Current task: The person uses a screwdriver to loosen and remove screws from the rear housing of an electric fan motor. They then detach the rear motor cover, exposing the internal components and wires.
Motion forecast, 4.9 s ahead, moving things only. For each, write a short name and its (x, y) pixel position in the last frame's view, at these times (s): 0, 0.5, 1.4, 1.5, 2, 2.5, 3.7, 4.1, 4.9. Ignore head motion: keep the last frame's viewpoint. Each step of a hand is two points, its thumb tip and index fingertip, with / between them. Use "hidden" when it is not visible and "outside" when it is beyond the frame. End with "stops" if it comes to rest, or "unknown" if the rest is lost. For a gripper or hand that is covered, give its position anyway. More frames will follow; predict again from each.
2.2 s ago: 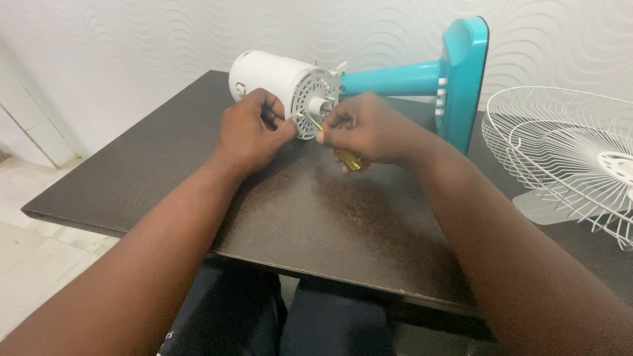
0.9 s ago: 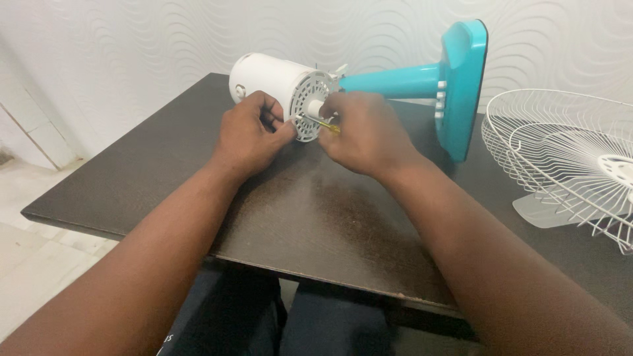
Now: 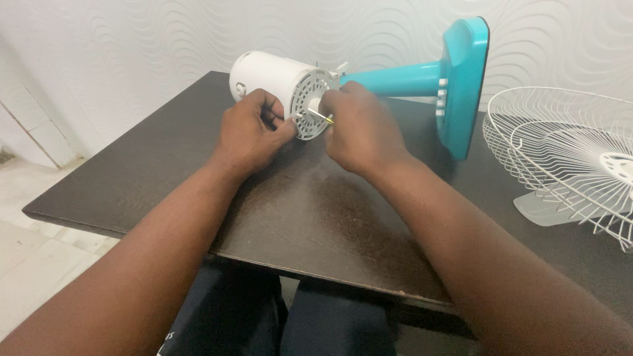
yellow-handled screwdriver: (329, 122) (327, 89) hidden hidden hidden (319, 104) (345, 102) (343, 103) (343, 107)
small silver screw: hidden hidden hidden hidden hidden hidden (303, 115) (298, 121) (288, 133)
left hand: (291, 125)/(278, 117) (294, 124)/(282, 117) (293, 123)/(281, 116) (293, 125)/(281, 116) (292, 124)/(281, 115) (293, 123)/(281, 116) (296, 123)/(281, 113) (304, 130)/(301, 116) (285, 134)/(279, 126)
right hand: (331, 129)/(327, 113) (306, 124)/(315, 112) (304, 119)/(311, 107) (306, 121)/(309, 105) (307, 120)/(311, 103) (305, 122)/(313, 105) (320, 118)/(330, 109) (319, 122)/(326, 114) (319, 126)/(324, 110)

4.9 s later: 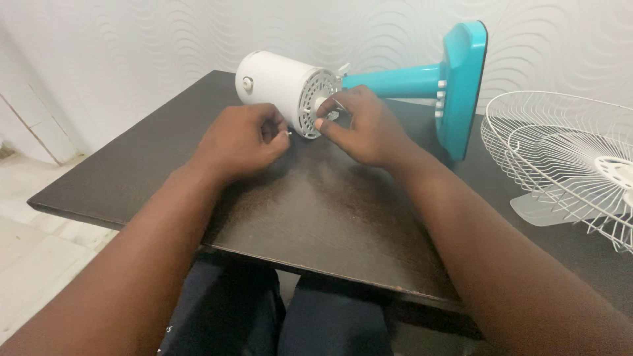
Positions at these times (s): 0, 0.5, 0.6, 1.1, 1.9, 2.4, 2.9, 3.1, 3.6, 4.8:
yellow-handled screwdriver: (343, 108) (341, 108) (341, 109) (342, 107) (341, 108) (340, 109) (340, 108) (341, 108) (358, 102) (361, 111)
small silver screw: (289, 133) hidden hidden hidden hidden hidden hidden (193, 131) stops
left hand: (285, 134)/(280, 126) (222, 154)/(206, 140) (222, 156)/(205, 143) (213, 148)/(206, 145) (229, 142)/(214, 140) (205, 138)/(198, 136) (202, 139)/(186, 138) (203, 139)/(185, 137) (307, 127)/(274, 134) (288, 112)/(269, 104)
right hand: (319, 126)/(324, 110) (320, 128)/(324, 120) (320, 128)/(325, 120) (320, 128)/(325, 120) (319, 128)/(326, 121) (319, 129)/(326, 122) (320, 128)/(327, 121) (321, 127)/(329, 119) (329, 116)/(339, 102) (328, 113)/(336, 129)

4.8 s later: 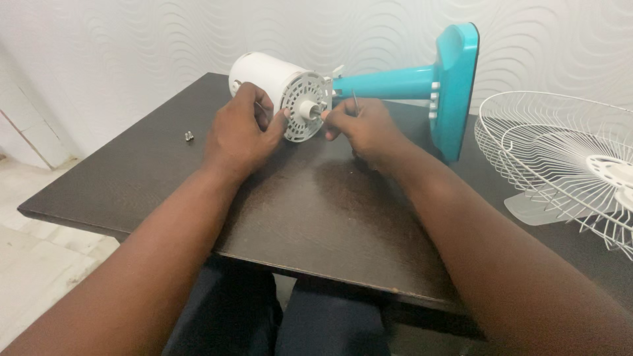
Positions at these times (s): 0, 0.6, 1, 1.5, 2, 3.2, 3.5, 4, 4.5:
yellow-handled screwdriver: (357, 113) (353, 144) (359, 135) (362, 134) (362, 135) (354, 131) (351, 128) (346, 125) (349, 133)
left hand: (284, 114)/(266, 106) (280, 119)/(267, 84) (294, 136)/(264, 120) (300, 130)/(274, 124) (283, 121)/(266, 113) (292, 124)/(261, 100) (287, 103)/(240, 80) (281, 95)/(262, 80) (284, 104)/(257, 92)
right hand: (324, 114)/(332, 131) (329, 109)/(320, 114) (331, 104)/(328, 108) (336, 100)/(337, 103) (332, 101)/(327, 104) (315, 122)/(310, 105) (314, 125)/(310, 102) (310, 128)/(306, 104) (333, 121)/(321, 112)

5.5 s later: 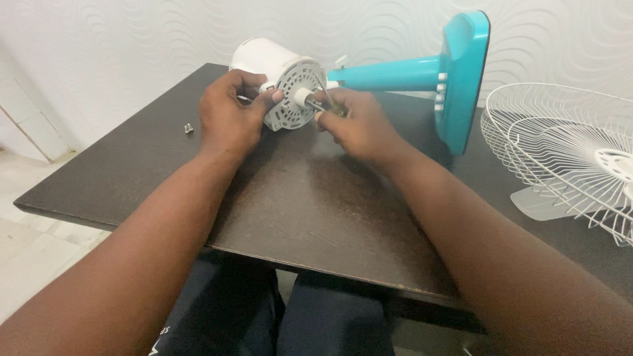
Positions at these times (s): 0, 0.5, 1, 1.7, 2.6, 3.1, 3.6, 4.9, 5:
left hand: (278, 94)/(263, 86) (278, 92)/(264, 79) (283, 102)/(257, 81) (284, 109)/(256, 77) (282, 114)/(233, 61) (283, 114)/(235, 59) (278, 110)/(234, 53) (283, 97)/(243, 59) (287, 93)/(243, 73)

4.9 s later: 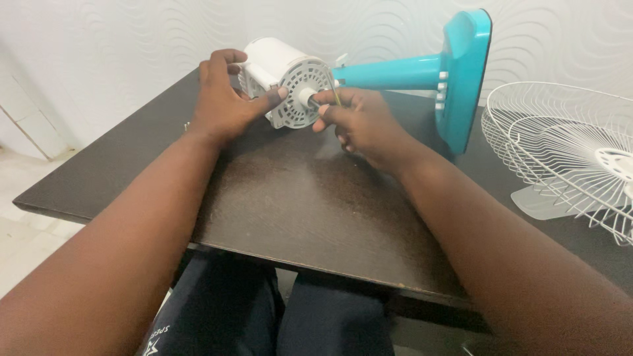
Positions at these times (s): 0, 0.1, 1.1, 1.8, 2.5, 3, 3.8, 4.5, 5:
left hand: (281, 96)/(240, 58) (284, 92)/(240, 72) (292, 113)/(264, 116) (293, 111)/(265, 111) (290, 110)/(264, 121) stops
right hand: (322, 111)/(313, 99) (324, 112)/(315, 100) (331, 100)/(337, 87) (340, 92)/(336, 100) (331, 97)/(333, 89) (327, 96)/(332, 89) (331, 94)/(349, 93) (338, 87)/(336, 86) (330, 91)/(337, 55)

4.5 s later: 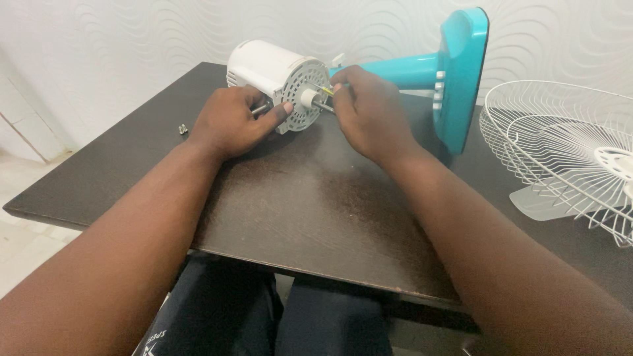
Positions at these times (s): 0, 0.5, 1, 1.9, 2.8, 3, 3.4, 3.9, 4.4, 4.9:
right hand: (336, 86)/(334, 85) (328, 90)/(335, 53) (329, 82)/(338, 75) (330, 89)/(340, 93) (329, 87)/(332, 75) (328, 93)/(330, 72) (328, 97)/(333, 78) (326, 93)/(329, 64) (329, 99)/(333, 81) (329, 96)/(337, 92)

